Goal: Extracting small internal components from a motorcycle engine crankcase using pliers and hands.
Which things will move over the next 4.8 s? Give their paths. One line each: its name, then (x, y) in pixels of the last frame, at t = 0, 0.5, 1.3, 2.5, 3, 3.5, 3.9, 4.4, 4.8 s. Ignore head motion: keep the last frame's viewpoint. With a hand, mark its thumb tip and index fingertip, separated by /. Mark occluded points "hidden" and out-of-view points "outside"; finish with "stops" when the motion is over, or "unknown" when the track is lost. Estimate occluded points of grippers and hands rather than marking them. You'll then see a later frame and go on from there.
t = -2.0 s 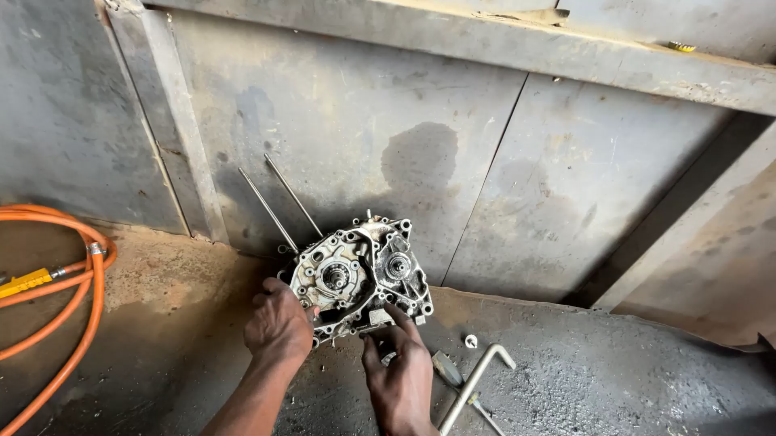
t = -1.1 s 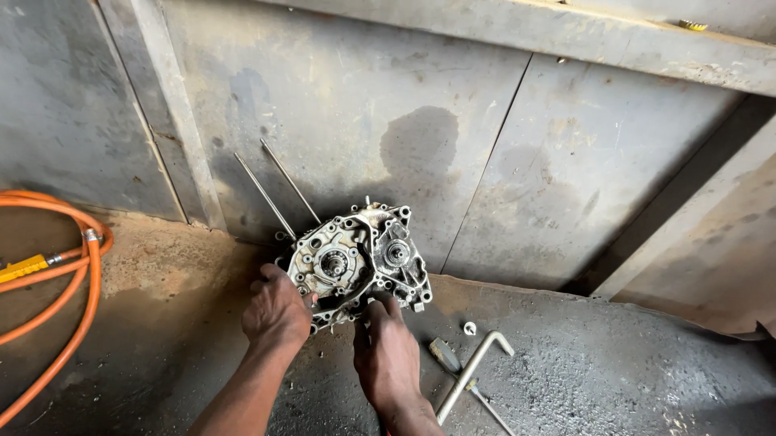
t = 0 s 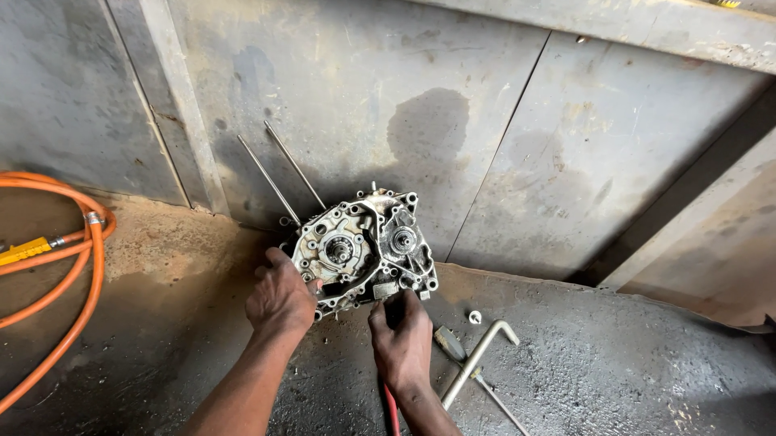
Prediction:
small metal bolt: hidden hidden (368, 323) hidden (390, 315) (384, 314) stops
small metal washer: hidden hidden hidden hidden (336, 357) (356, 363) (352, 354) hidden hidden
left hand: (321, 283)/(282, 270) (320, 283)/(282, 270) (361, 309)/(369, 317) (362, 318)/(371, 339) (334, 305)/(360, 311) (321, 310)/(360, 315) (356, 360)/(363, 322) (359, 336)/(365, 312) (369, 319)/(370, 317)
right hand: (376, 308)/(383, 316) (379, 308)/(379, 305) (375, 322)/(372, 320) (376, 324)/(384, 349) (405, 312)/(391, 328) (399, 310)/(394, 333) (396, 314)/(396, 342) (400, 314)/(397, 338) (398, 309)/(395, 331)

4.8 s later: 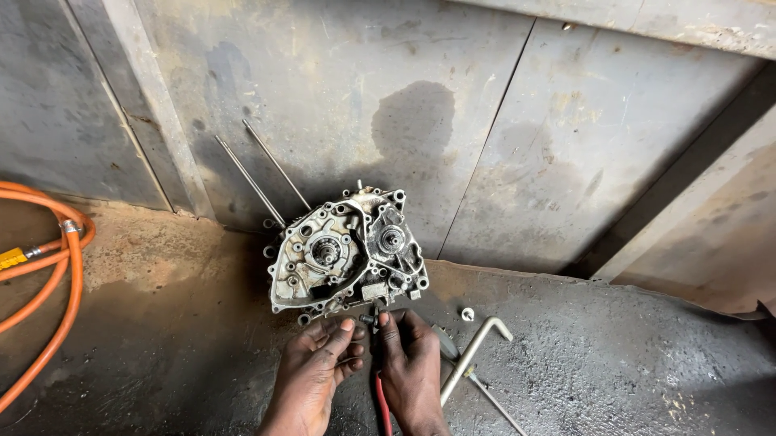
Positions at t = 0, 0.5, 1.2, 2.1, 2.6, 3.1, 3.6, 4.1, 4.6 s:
left hand: (353, 325)/(355, 322) (353, 324)/(346, 313) (336, 296)/(330, 286) (336, 297)/(331, 301) stops
right hand: (383, 314)/(380, 337) (374, 317)/(370, 325) (395, 293)/(393, 288) (386, 281)/(385, 272) (382, 280)/(385, 273) (381, 285)/(383, 284) stops

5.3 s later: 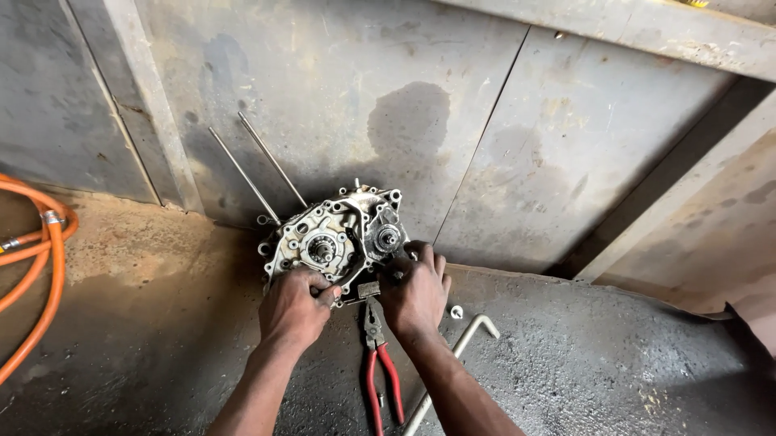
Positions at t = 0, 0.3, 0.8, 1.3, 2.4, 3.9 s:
right hand: (379, 281)/(382, 276) (378, 280)/(380, 277) (377, 279)/(378, 277) (378, 276)/(380, 274) (375, 277)/(379, 282) (370, 390)/(381, 366)

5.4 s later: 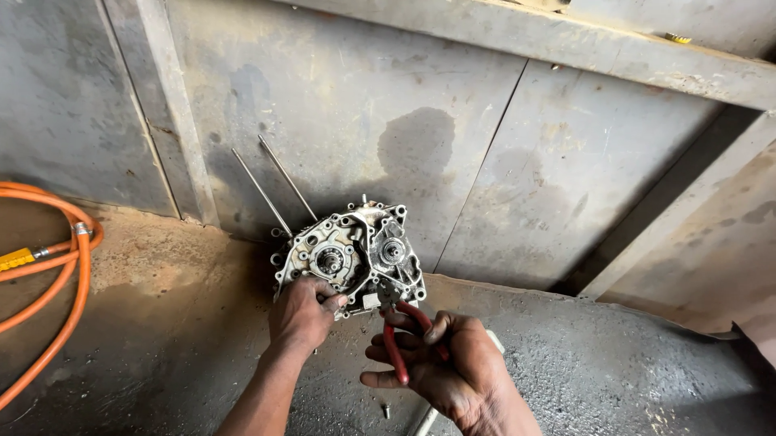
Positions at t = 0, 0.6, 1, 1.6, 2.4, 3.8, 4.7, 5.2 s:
red-handled pliers: (399, 321) (403, 324) (408, 324) (416, 336) hidden (410, 315) (402, 302) (395, 298)
left hand: (344, 302)/(335, 302) (345, 304)/(337, 298) (343, 301)/(344, 304) (343, 308)/(343, 304) (350, 310)/(342, 303) (335, 314)/(337, 303) stops
right hand: (432, 344)/(395, 319) (421, 316)/(405, 303) (404, 310)/(405, 310) (411, 319)/(401, 326) (391, 318)/(388, 326) (417, 322)/(404, 317) (419, 317)/(406, 311) (393, 308)/(400, 296)

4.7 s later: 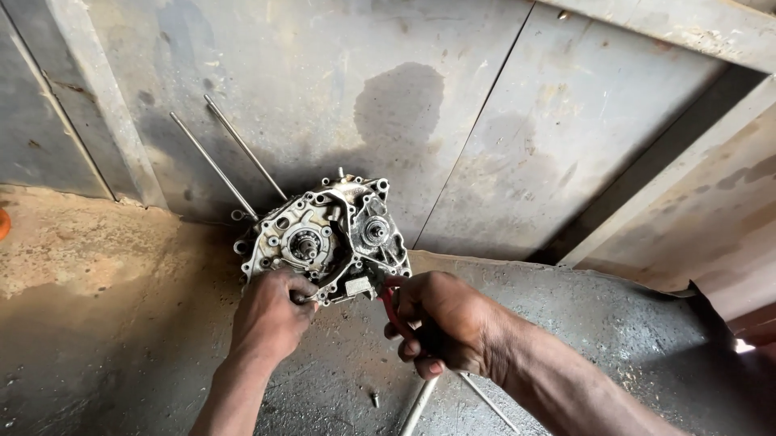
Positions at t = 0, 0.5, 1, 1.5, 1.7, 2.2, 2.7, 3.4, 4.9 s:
red-handled pliers: (393, 302) (383, 295) (378, 321) (383, 334) (380, 336) (366, 338) (359, 313) (363, 303) (361, 326)
right hand: (412, 315)/(395, 308) (382, 309)/(386, 289) (399, 352)/(374, 312) (403, 390)/(373, 339) (392, 395)/(373, 350) (343, 379)/(366, 387) (333, 345)/(358, 346) (336, 339)/(352, 333) (332, 361)/(339, 363)

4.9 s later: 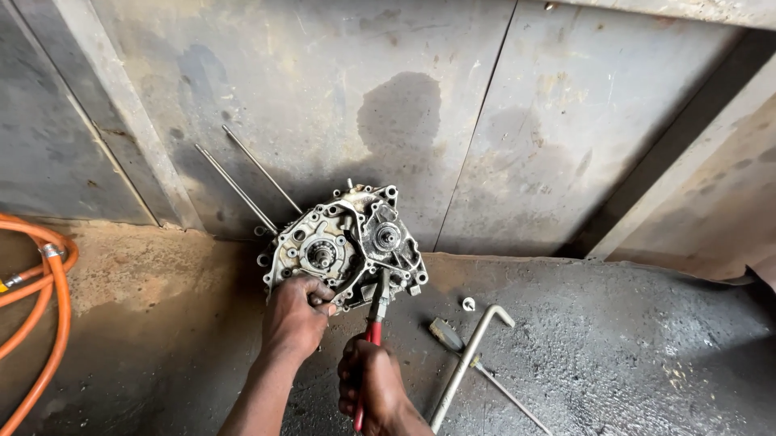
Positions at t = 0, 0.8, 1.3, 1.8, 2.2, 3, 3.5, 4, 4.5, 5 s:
red-handled pliers: (376, 323) (381, 327) (393, 313) (401, 310) (402, 309) (391, 311) (396, 327) (396, 322) (406, 322) (398, 316)
right hand: (351, 357)/(357, 359) (399, 363)/(379, 331) (414, 329)/(385, 302) (412, 317)/(402, 307) (410, 304)/(393, 310) (408, 304)/(396, 301) (392, 314)/(382, 325) (421, 334)/(387, 309) (410, 327)/(402, 327) (430, 321)/(394, 304)

